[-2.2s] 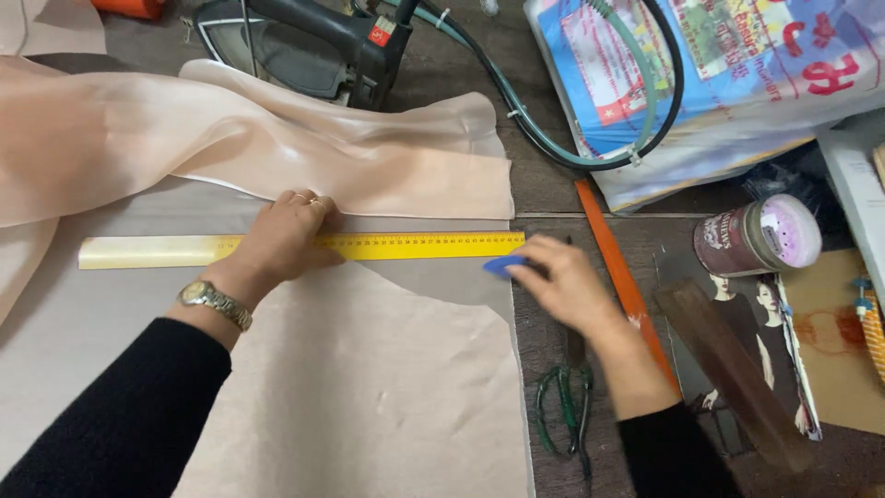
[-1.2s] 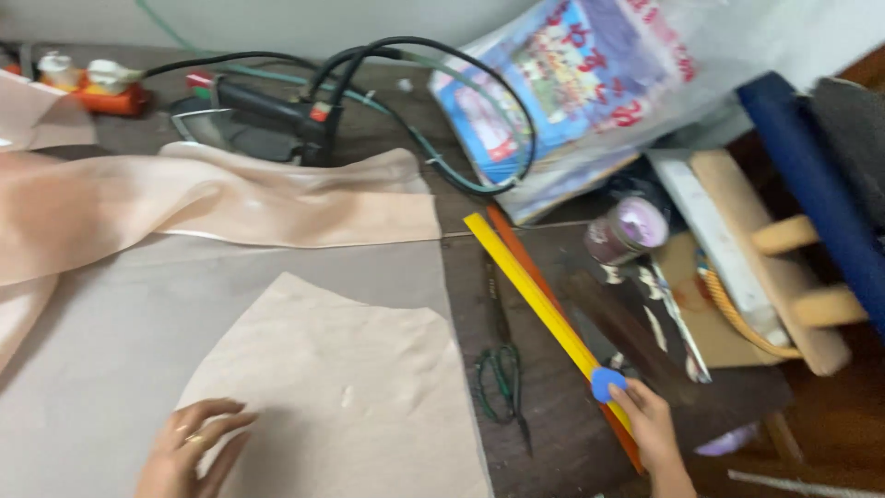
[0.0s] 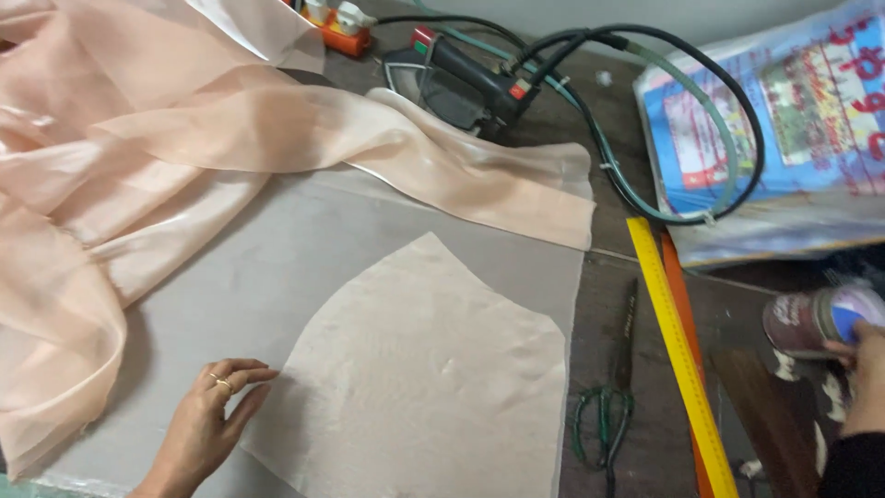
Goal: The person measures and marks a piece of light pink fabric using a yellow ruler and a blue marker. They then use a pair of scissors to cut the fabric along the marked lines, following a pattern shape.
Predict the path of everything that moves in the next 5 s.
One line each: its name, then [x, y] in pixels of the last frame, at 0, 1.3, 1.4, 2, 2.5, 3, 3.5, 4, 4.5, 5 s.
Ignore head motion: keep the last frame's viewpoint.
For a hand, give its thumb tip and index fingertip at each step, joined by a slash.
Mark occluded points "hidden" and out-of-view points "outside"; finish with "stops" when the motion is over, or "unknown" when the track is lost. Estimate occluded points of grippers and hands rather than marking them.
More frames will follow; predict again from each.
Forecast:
left hand: [263, 392]/[274, 375] [210, 370]/[218, 336] [213, 369]/[222, 333] [214, 365]/[217, 324] [237, 369]/[227, 311] [231, 369]/[226, 312] [227, 365]/[228, 313] [225, 367]/[225, 316] [234, 358]/[234, 311] [198, 338]/[197, 309]
right hand: [840, 305]/[850, 310] [583, 400]/[576, 400] [576, 405]/[570, 404] [567, 396]/[560, 394] [572, 407]/[565, 404] [574, 418]/[568, 414] [573, 444]/[568, 437] [565, 480]/[573, 480] [572, 461]/[577, 462] [568, 459]/[578, 461]

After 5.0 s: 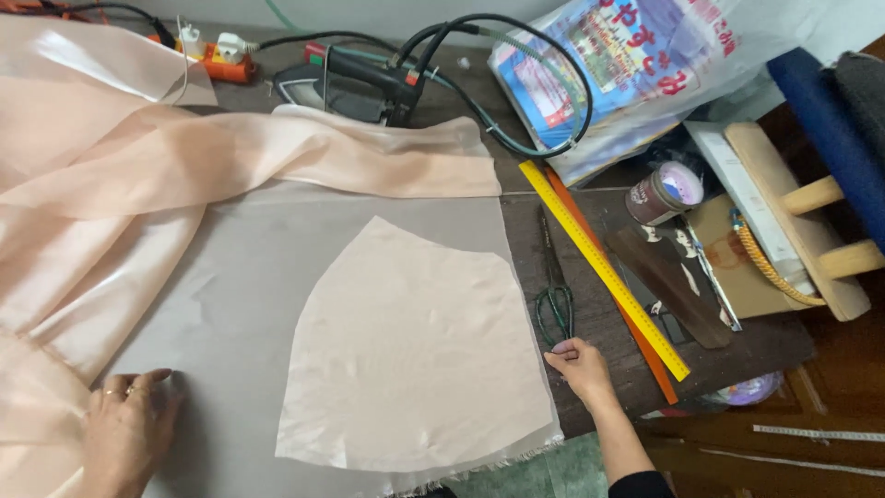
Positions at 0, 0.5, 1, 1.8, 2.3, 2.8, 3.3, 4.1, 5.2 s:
large sheer pink fabric: [221, 249] [218, 273] [225, 291] [194, 291] [195, 321] [193, 326] [264, 292] [301, 255] [262, 283]
pale pink cut fabric pattern piece: [412, 354] [412, 354] [412, 354] [412, 354] [429, 406] [425, 397] [425, 397] [425, 397] [428, 411]
left hand: [179, 397]/[165, 370] [192, 420]/[155, 411] [183, 439]/[149, 440] [164, 437]/[147, 443] outside [206, 464]/[197, 463] [237, 219]/[218, 198] [281, 219]/[270, 182] [140, 449]/[116, 444]
right hand: [547, 355]/[554, 355] [535, 366]/[548, 357] [530, 358]/[538, 361] [529, 361]/[543, 370] [546, 449]/[550, 450] [526, 310]/[526, 314] [470, 155]/[470, 138] [508, 173]/[512, 159] [547, 388]/[559, 389]

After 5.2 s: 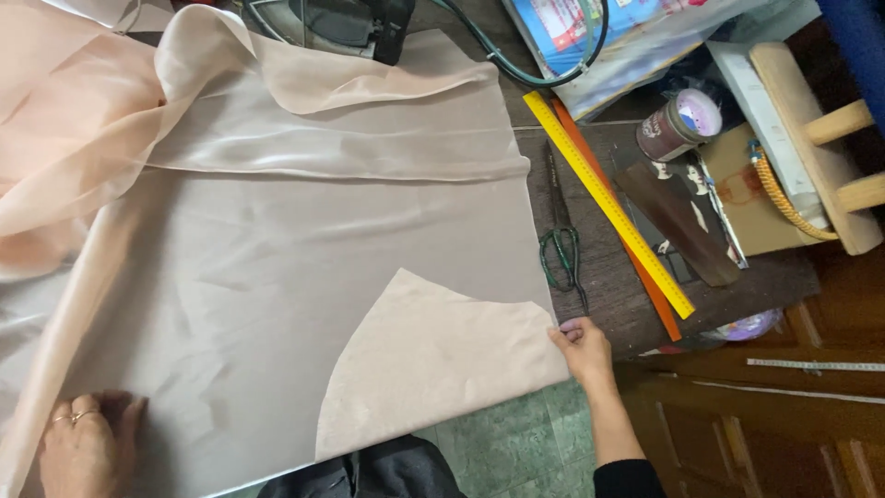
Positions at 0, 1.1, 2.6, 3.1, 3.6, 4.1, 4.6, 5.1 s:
large sheer pink fabric: [249, 235] hidden [196, 221] [163, 205] stops
pale pink cut fabric pattern piece: [431, 360] [436, 340] stops
glossy pink cut fabric pattern piece: [69, 28] [69, 28] outside [87, 52] [338, 271] [345, 298] [347, 295] [347, 224]
right hand: [551, 332]/[563, 333] [560, 292]/[564, 296] [484, 54]/[492, 57] [446, 150]/[427, 166] [473, 210]/[440, 225] [458, 217]/[439, 232] [443, 231]/[443, 226] [490, 205]/[486, 186]

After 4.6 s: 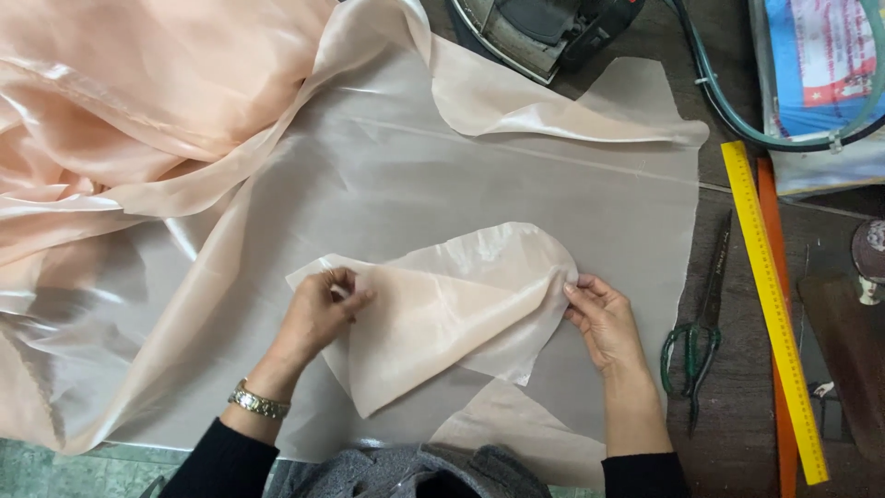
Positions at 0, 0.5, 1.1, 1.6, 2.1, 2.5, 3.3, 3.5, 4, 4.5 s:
glossy pink cut fabric pattern piece: [442, 311] [469, 243] [492, 265] [524, 330] [517, 258] [524, 269] [529, 191] [536, 200] stops
left hand: [372, 294]/[362, 293] [340, 295]/[354, 287] [460, 368]/[463, 344] [395, 334]/[415, 324] [470, 141]/[468, 141] [412, 168]/[398, 169] [442, 83]/[432, 69] [425, 152]/[413, 102] [364, 387]/[361, 351] [369, 390]/[364, 358]
right hand: [567, 286]/[569, 279] [642, 296]/[647, 273] [456, 360]/[447, 335] [627, 392]/[611, 335] [664, 185]/[663, 189] [649, 191]/[650, 191] [695, 161]/[693, 156] [723, 181]/[734, 168] [625, 361]/[626, 338] [587, 366]/[586, 337]

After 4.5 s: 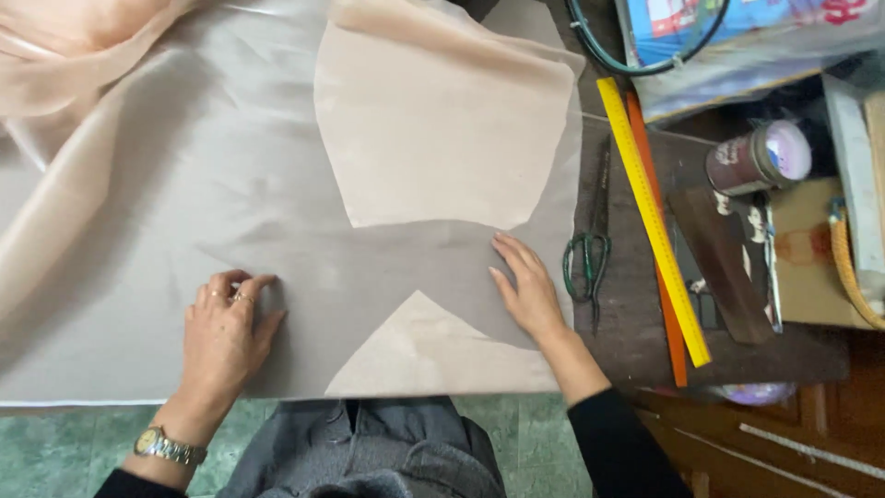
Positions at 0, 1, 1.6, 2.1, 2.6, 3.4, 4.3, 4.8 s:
green-handled scissors: [595, 235] [595, 235] [595, 235] [595, 235] [595, 235] [595, 235] [697, 206] [691, 174]
large sheer pink fabric: [235, 180] [238, 176] [248, 113] [226, 99] [235, 134] [200, 190] stops
pale pink cut fabric pattern piece: [429, 357] [426, 358] [437, 249] [430, 275] stops
glossy pink cut fabric pattern piece: [442, 122] [428, 129] [446, 25] [440, 30] stops
left hand: [276, 317]/[268, 282] [183, 154]/[169, 159] outside [242, 262]/[216, 205] [54, 303]/[51, 308] [318, 287]/[307, 247] [555, 345]/[549, 345] [540, 355]/[540, 360]
right hand: [494, 269]/[491, 241] [557, 172]/[564, 173] [612, 31]/[625, 25] [590, 231]/[602, 218] [488, 314]/[490, 304] [581, 257]/[618, 226] [638, 225]/[634, 220] [649, 198]/[641, 197]

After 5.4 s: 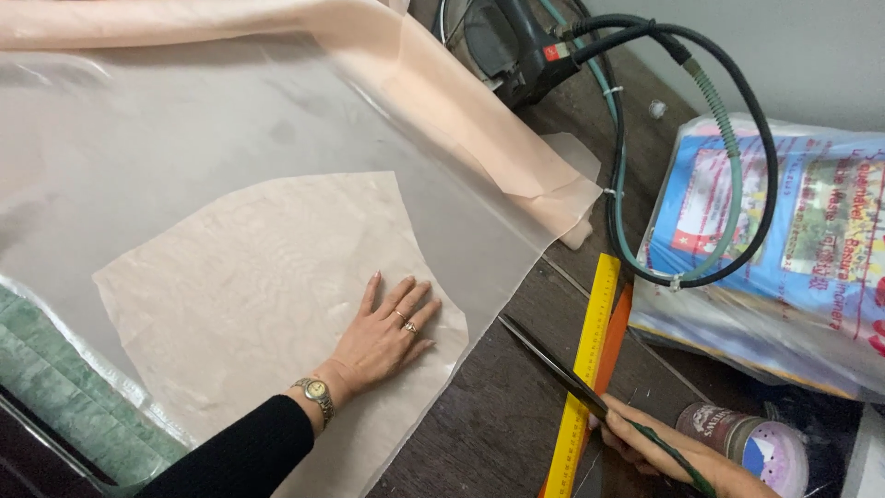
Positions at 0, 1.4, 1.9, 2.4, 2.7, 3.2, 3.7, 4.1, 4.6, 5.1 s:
green-handled scissors: [595, 401] [550, 371] [547, 369] [565, 418] [564, 482] [452, 417] [431, 410] [470, 437] [560, 459] [565, 431]
left hand: [434, 343]/[438, 299] [441, 348]/[449, 306] [442, 349]/[447, 309] [433, 352]/[441, 313] [406, 327]/[413, 287] [324, 346]/[332, 299] [263, 348]/[269, 296] [251, 300]/[256, 249] [430, 360]/[449, 312] [440, 362]/[449, 303]
right hand: [632, 426]/[598, 399] [551, 390]/[552, 367] [558, 394]/[559, 364] [571, 424]/[555, 442] [578, 470]/[554, 483] [440, 412]/[446, 404] [430, 404]/[436, 398] [468, 422]/[473, 423] [574, 462]/[556, 485] [576, 448]/[551, 464]

